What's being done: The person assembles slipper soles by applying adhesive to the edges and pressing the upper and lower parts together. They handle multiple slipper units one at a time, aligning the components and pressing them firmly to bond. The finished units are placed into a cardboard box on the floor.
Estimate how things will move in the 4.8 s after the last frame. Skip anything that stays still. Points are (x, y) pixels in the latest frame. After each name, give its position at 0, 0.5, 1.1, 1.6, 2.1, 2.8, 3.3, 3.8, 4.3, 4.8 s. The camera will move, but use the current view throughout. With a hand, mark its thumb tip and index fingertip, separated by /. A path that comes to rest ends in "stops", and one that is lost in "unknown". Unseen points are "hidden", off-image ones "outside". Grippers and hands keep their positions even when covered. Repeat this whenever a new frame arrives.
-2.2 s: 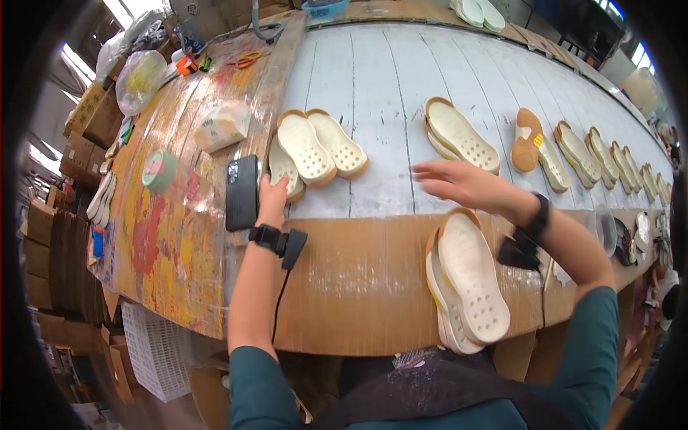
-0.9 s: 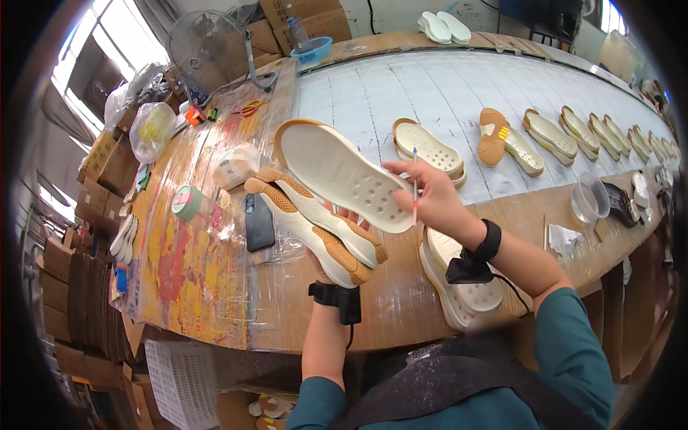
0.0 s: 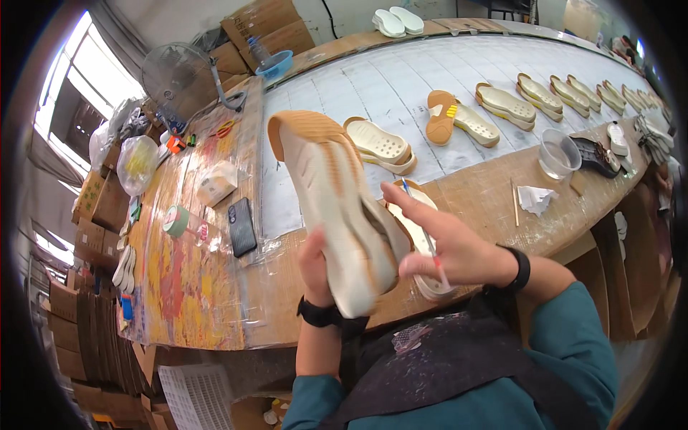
bunch of three cream and tan soles: (339, 210) (417, 216) (417, 237) (416, 239) (395, 231) (419, 222) (457, 214) (485, 196) (442, 201) (430, 213)
stack of cream and tan soles: (419, 231) (419, 231) (419, 231) (419, 231) (419, 231) (419, 231) (419, 231) (426, 234) (385, 257) (368, 267)
thin pen refill with blue tip: (426, 234) (474, 258) hidden hidden hidden hidden hidden hidden hidden hidden
left hand: (322, 231)/(342, 196) (399, 259)/(350, 210) (435, 328)/(348, 242) (437, 330)/(374, 277) (333, 288)/(324, 224) (369, 305)/(358, 243) (398, 255)/(417, 258) (389, 236)/(417, 225) (338, 258)/(376, 241) (316, 274)/(352, 251)
right hand: (397, 268)/(389, 186) (441, 242)/(424, 223) (451, 216)/(415, 214) (448, 220)/(411, 220) (427, 204)/(394, 204) (450, 205)/(426, 207) (460, 198)/(451, 205) (501, 178)/(474, 184) (464, 174)/(420, 197) (452, 186)/(404, 207)

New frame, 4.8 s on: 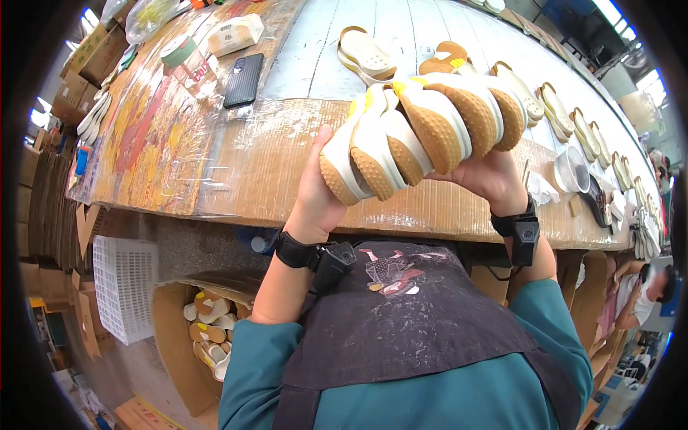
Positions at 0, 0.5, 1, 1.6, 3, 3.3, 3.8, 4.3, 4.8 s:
bunch of three cream and tan soles: (462, 118) (283, 150) hidden hidden hidden hidden hidden hidden hidden
stack of cream and tan soles: (371, 148) (167, 231) hidden hidden hidden hidden hidden hidden hidden
pair of cream and tan soles: (368, 56) (368, 56) (368, 56) (342, 66) (400, 97) (380, 99) (429, 98) (444, 127) (443, 162)
thin pen refill with blue tip: hidden hidden hidden hidden (467, 152) (478, 154) (475, 179) (468, 161) (464, 150)
left hand: (323, 126)/(366, 122) (200, 207)/(211, 182) (226, 137)/(240, 120) (316, 89)/(329, 88) (348, 107)/(381, 88) (342, 118)/(363, 94) (396, 146)/(394, 114) (409, 119)/(408, 100) (369, 90)/(363, 71)
right hand: (489, 109)/(437, 105) (297, 144)/(278, 159) (314, 81)/(307, 92) (372, 78)/(362, 75) (436, 139)/(459, 85) (446, 168)/(455, 97) (452, 148)/(446, 116) (458, 131)/(436, 119) (447, 141)/(441, 133)

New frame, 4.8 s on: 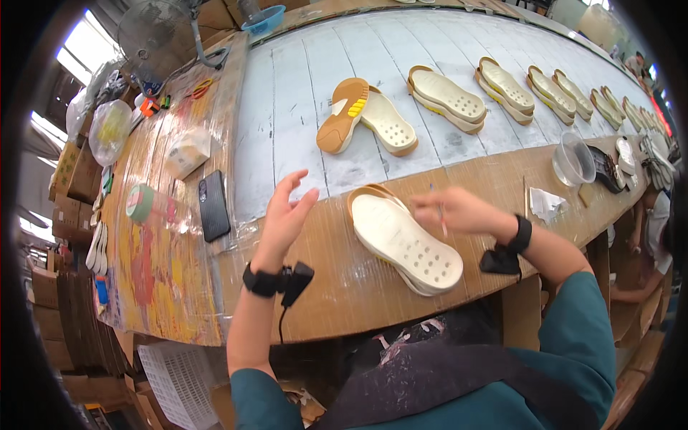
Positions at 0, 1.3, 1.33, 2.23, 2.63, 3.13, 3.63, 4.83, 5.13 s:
cream sole with tan and yellow tread: (342, 115) (373, 170) (375, 171) (360, 237) (352, 249) (358, 253) (210, 176) (375, 305) (389, 307)
cream sole with tan and yellow tread: (388, 121) (408, 158) (411, 159) (414, 218) (397, 226) (404, 227) (348, 248) (425, 236) (425, 236)
thin pen refill with blue tip: (440, 210) (463, 182) (465, 184) (487, 250) (470, 268) (473, 271) (446, 265) (429, 298) (429, 288)
left hand: (317, 193)/(305, 169) (361, 216)/(357, 171) (363, 221)/(358, 174) (371, 240)/(366, 202) (339, 246)/(368, 212) (335, 254)/(362, 219) (315, 289)/(332, 237) (330, 342)/(326, 253) (350, 306)/(347, 264)
right hand: (417, 211)/(411, 198) (433, 178)/(399, 157) (436, 181)/(401, 159) (458, 264)/(435, 191) (435, 285)/(431, 209) (437, 281)/(436, 210) (417, 278)/(398, 228) (392, 325)/(380, 257) (391, 297)/(380, 260)

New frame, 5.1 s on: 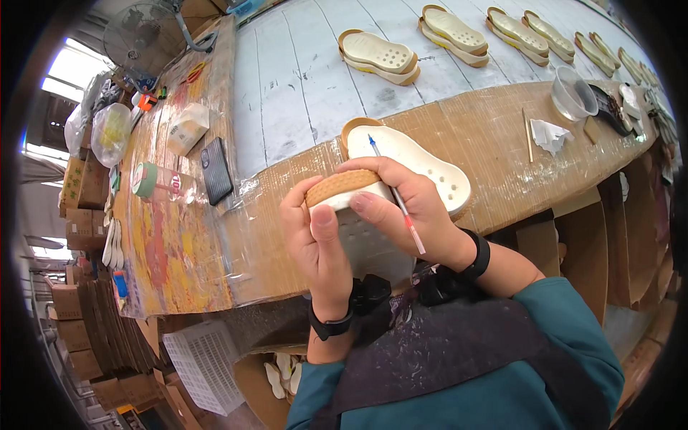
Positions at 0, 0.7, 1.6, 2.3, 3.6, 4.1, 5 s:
cream sole with tan and yellow tread: (360, 220) (336, 238) (353, 248) (367, 248) (364, 248) (367, 249) (348, 200)
thin pen refill with blue tip: (397, 195) (381, 230) (515, 185) hidden (476, 191) (479, 194) hidden
thin wooden glue brush: (528, 135) (528, 135) (528, 135) (586, 98) (440, 206) (447, 210) (534, 141)
left hand: (313, 212)/(317, 181) (275, 237)/(304, 200) (277, 232)/(287, 204) (308, 225)/(313, 208) (358, 245)/(333, 200) (358, 248)/(334, 200) (339, 199)/(363, 176)
right hand: (355, 202)/(344, 170) (346, 281)/(326, 190) (482, 161)/(479, 147) (574, 85)/(577, 83) (435, 219)/(433, 199) (435, 222)/(434, 202) (550, 131)/(546, 117)

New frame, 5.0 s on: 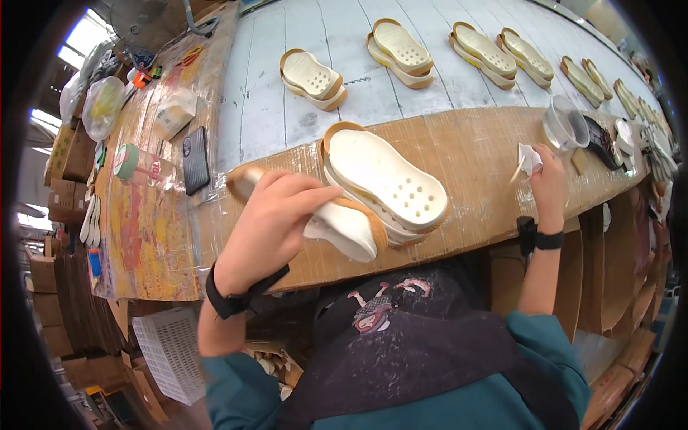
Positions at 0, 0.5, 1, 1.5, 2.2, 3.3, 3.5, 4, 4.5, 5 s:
pair of cream and tan soles: (380, 197) (406, 193) (293, 223) (235, 429) hidden hidden hidden hidden hidden hidden
cream sole with tan and yellow tread: (317, 215) (369, 187) (259, 259) outside hidden hidden hidden hidden hidden hidden
cream sole with tan and yellow tread: (385, 176) (394, 186) (279, 239) outside hidden hidden hidden hidden hidden hidden
pair of cream and tan soles: (313, 80) (313, 80) (313, 80) (313, 80) (311, 125) (314, 216) (341, 215) (367, 208) (374, 178) (363, 166)
pair of cream and tan soles: (400, 53) (400, 53) (400, 53) (400, 53) (400, 53) (400, 53) (400, 53) (400, 53) (365, 56) (344, 73)
thin pen refill with blue tip: hidden hidden (360, 226) (335, 90) hidden (444, 249) (445, 236) (436, 213) hidden hidden
left hand: (308, 213)/(334, 193) (354, 184)/(318, 157) (266, 244)/(299, 217) (187, 384)/(150, 370) (328, 178)/(294, 149) (306, 224)/(323, 195) (313, 219)/(332, 190) (339, 211)/(348, 187) (373, 207)/(349, 180) (352, 181)/(304, 146)
right hand: (539, 163)/(537, 147) (412, 174)/(397, 161) (342, 261)/(306, 227) (339, 97)/(333, 100) (358, 134)/(339, 130) (397, 297)/(398, 232) (402, 267)/(410, 193) (383, 255)/(419, 155) (385, 64)/(398, 65) (393, 97)/(373, 91)

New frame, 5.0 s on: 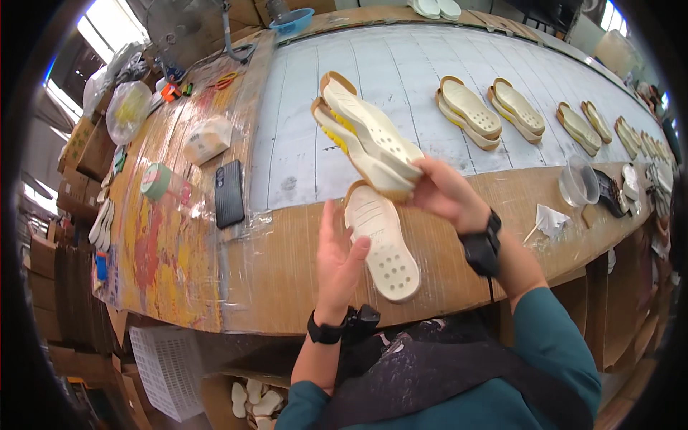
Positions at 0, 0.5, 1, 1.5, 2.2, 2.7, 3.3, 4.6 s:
pair of cream and tan soles: (368, 138) (369, 205) (320, 267) (344, 268) (415, 257) (413, 260) (411, 255) (397, 233)
pair of cream and tan soles: (469, 112) (469, 112) (469, 112) (469, 112) (469, 112) (469, 112) (469, 112) (426, 116)
thin pen refill with blue tip: hidden hidden (456, 284) (441, 294) (459, 281) (460, 281) (462, 300) hidden
left hand: (368, 238)/(328, 201) (397, 303)/(353, 223) (321, 276)/(344, 240) (318, 276)/(344, 248) (417, 325)/(376, 254) (414, 327)/(377, 261) (400, 276)/(357, 234) (399, 276)/(392, 251)
right hand: (408, 164)/(392, 156) (436, 262)/(401, 225) (406, 331)/(418, 284) (406, 320)/(408, 257) (439, 271)/(417, 252) (439, 274)/(416, 256) (439, 281)/(428, 250) (445, 123)/(447, 121)

